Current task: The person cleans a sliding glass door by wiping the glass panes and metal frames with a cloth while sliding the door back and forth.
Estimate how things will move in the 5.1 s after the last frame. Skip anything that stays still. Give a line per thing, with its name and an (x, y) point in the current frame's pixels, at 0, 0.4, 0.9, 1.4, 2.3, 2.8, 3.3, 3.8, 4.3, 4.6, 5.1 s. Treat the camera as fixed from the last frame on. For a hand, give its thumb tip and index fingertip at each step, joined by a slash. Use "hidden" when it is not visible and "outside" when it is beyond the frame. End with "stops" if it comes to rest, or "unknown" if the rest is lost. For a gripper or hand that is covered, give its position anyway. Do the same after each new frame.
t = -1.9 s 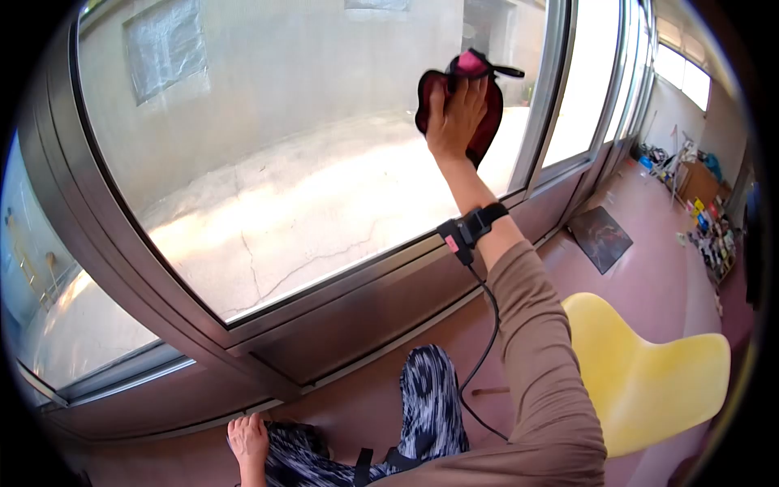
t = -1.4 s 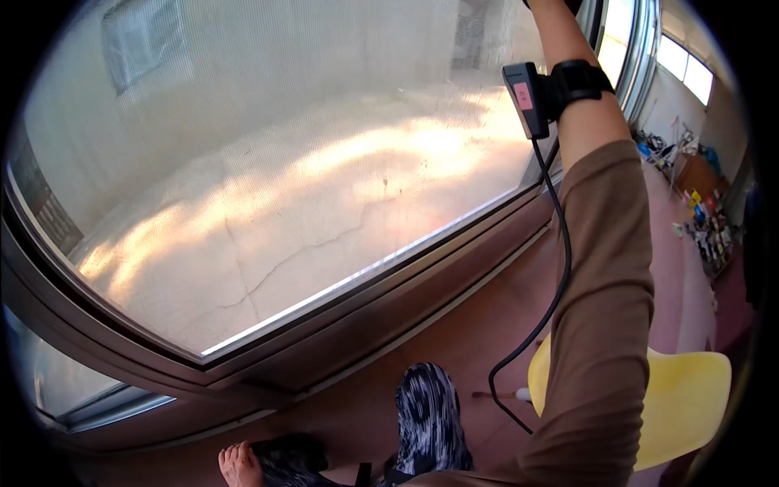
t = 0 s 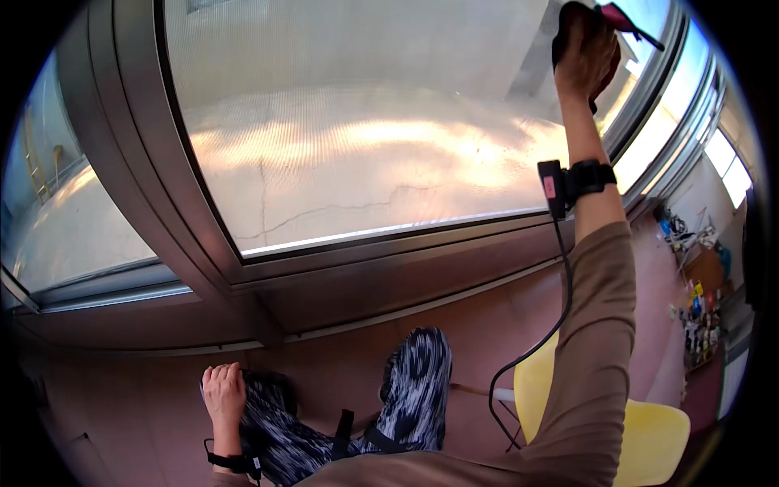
pink and dark gray cleaning cloth: (589, 46) (468, 214) (279, 260) (389, 251) (524, 237) (393, 273) (298, 295) (303, 321) (328, 282) (321, 296) (317, 334)
right hand: (557, 32)/(579, 13) (458, 193)/(479, 194) (254, 285)/(243, 252) (375, 261)/(358, 255) (540, 214)/(532, 214) (413, 250)/(413, 252) (294, 301)/(303, 295) (309, 323)/(308, 324) (353, 260)/(342, 246) (336, 269)/(327, 262) (314, 328)/(315, 322)

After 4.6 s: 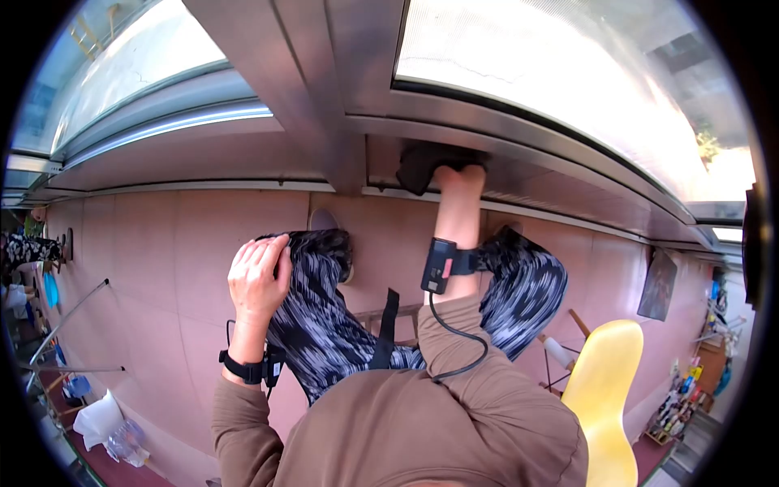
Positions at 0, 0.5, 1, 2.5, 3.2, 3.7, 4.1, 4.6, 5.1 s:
pink and dark gray cleaning cloth: (436, 164) (403, 202) (483, 172) (510, 184) (581, 200) (531, 207) (533, 209) (605, 209) (503, 206)
left hand: (283, 249)/(284, 240) (290, 247)/(287, 237) (292, 245)/(293, 239) (302, 236)/(303, 231) (298, 238)/(298, 232) (299, 233)/(299, 225) stops
right hand: (469, 138)/(459, 123) (402, 194)/(404, 185) (520, 170)/(518, 146) (491, 164)/(502, 169) (581, 181)/(585, 192) (536, 201)/(530, 202) (545, 208)/(534, 202) (606, 197)/(608, 206) (533, 207)/(518, 200)

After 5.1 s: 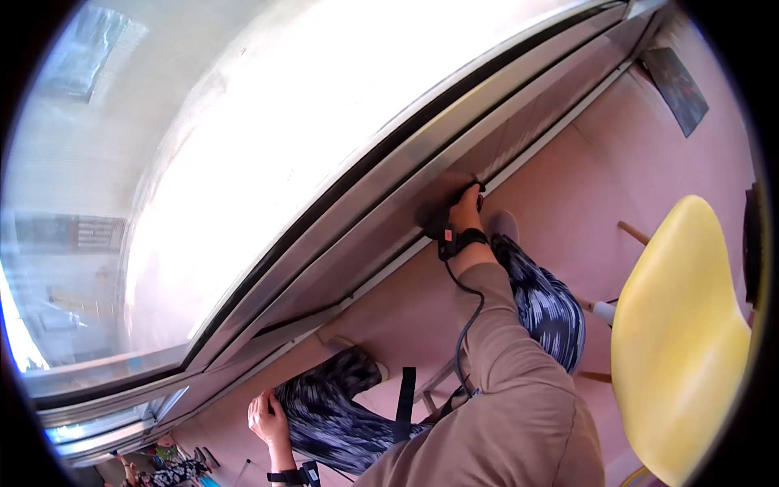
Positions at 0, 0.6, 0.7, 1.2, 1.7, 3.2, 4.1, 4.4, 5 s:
pink and dark gray cleaning cloth: (453, 209) (506, 123) (491, 131) (299, 370) (300, 407) (311, 405) (304, 403) (276, 404) (100, 401)
left hand: (271, 397)/(270, 393) (266, 405)/(264, 402) (267, 407)/(265, 403) (271, 413)/(254, 403) (284, 405)/(284, 390) (301, 412)/(304, 393) (294, 407)/(294, 391) (264, 408)/(261, 393) (124, 403)/(108, 408)
right hand: (476, 183)/(464, 187) (486, 91)/(485, 77) (444, 122)/(454, 102) (297, 353)/(290, 342) (517, 376)/(514, 366) (555, 433)/(555, 429) (553, 425)/(551, 422) (567, 413)/(564, 412) (540, 318)/(545, 288)

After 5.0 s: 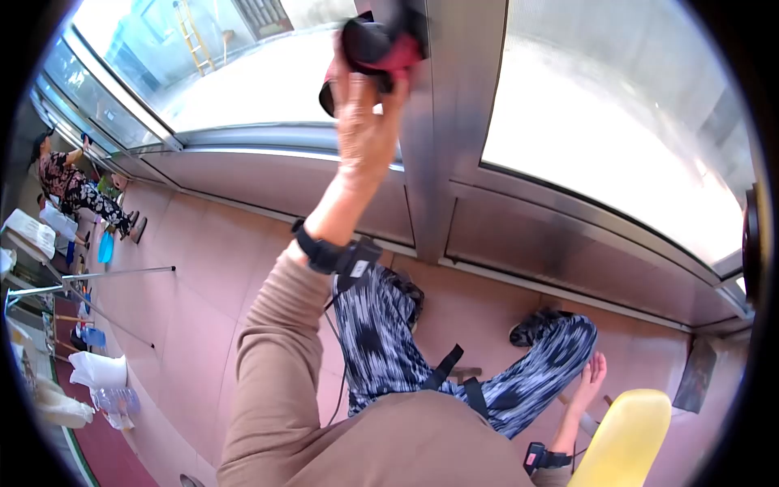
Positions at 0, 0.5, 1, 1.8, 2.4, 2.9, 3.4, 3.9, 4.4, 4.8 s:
pink and dark gray cleaning cloth: (377, 55) (407, 174) (335, 226) (339, 184) (394, 223) (405, 239) (384, 230) (356, 201) (367, 232) (346, 195)
left hand: (392, 94)/(377, 67) (400, 190)/(417, 162) (326, 219)/(330, 215) (342, 175)/(349, 169) (393, 216)/(401, 219) (395, 232)/(405, 232) (369, 213)/(393, 216) (322, 194)/(356, 190) (347, 220)/(374, 214) (312, 187)/(344, 176)
right hand: (590, 367)/(600, 355) (562, 348)/(581, 331) (561, 349)/(578, 333) (558, 340)/(573, 324) (553, 335)/(570, 323) (554, 332)/(575, 324) (549, 325)/(570, 318) (553, 324)/(572, 316) (549, 314)/(573, 306) (553, 319)/(576, 309)

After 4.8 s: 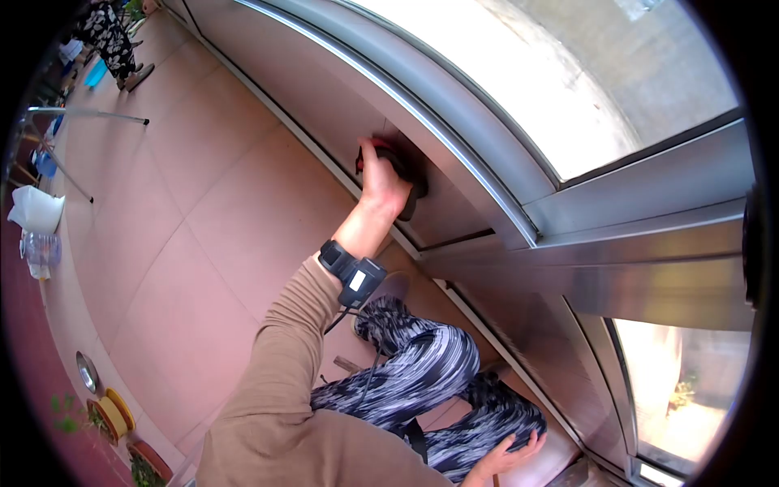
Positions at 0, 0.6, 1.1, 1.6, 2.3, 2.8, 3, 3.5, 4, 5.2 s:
pink and dark gray cleaning cloth: (394, 170) (360, 156) (374, 202) (342, 99) hidden hidden hidden (609, 63) hidden hidden
left hand: (358, 136)/(403, 141) (358, 146)/(371, 147) (357, 180)/(376, 184) (331, 90)/(367, 76) unknown
right hand: (518, 435)/(538, 434) (526, 426)/(544, 428) (525, 421)/(546, 424) (524, 437)/(539, 435) (530, 457)/(549, 455) (536, 464)/(552, 461) (535, 461)/(553, 459) (531, 454)/(550, 452) (529, 458)/(547, 457) (525, 455)/(541, 452)

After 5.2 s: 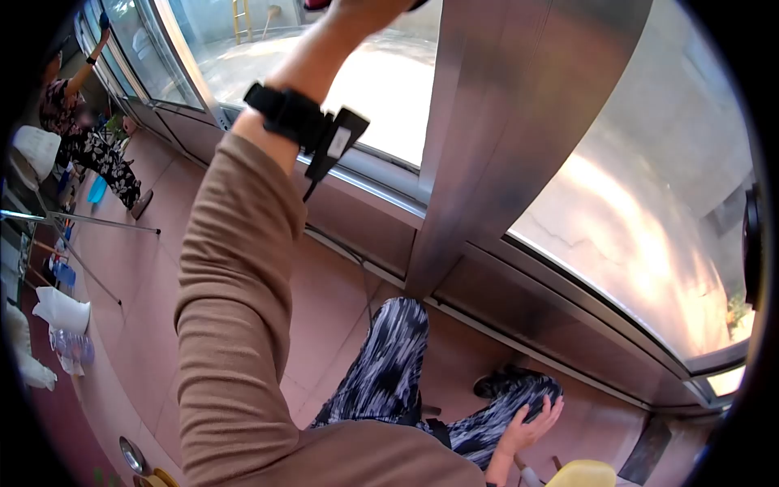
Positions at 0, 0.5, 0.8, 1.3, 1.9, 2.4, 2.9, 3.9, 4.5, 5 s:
pink and dark gray cleaning cloth: (321, 5) (381, 164) (380, 184) (525, 378) (740, 242) (672, 204) hidden hidden (588, 240) hidden
metal-framed sliding glass door panel: (156, 51) (156, 51) (156, 51) (156, 51) (206, 20) (233, 18) (237, 6) outside (250, 2) (250, 2)
left hand: outside (392, 192)/(405, 171) (371, 188)/(374, 179) (543, 343)/(542, 341) (364, 173)/(303, 98) (381, 113)/(336, 54) (416, 137)/(363, 61) (419, 179)/(358, 122) (397, 289)/(401, 250) unknown
right hand: (531, 406)/(547, 398) (530, 407)/(547, 398) (540, 418)/(556, 407) (536, 416)/(584, 396) unknown

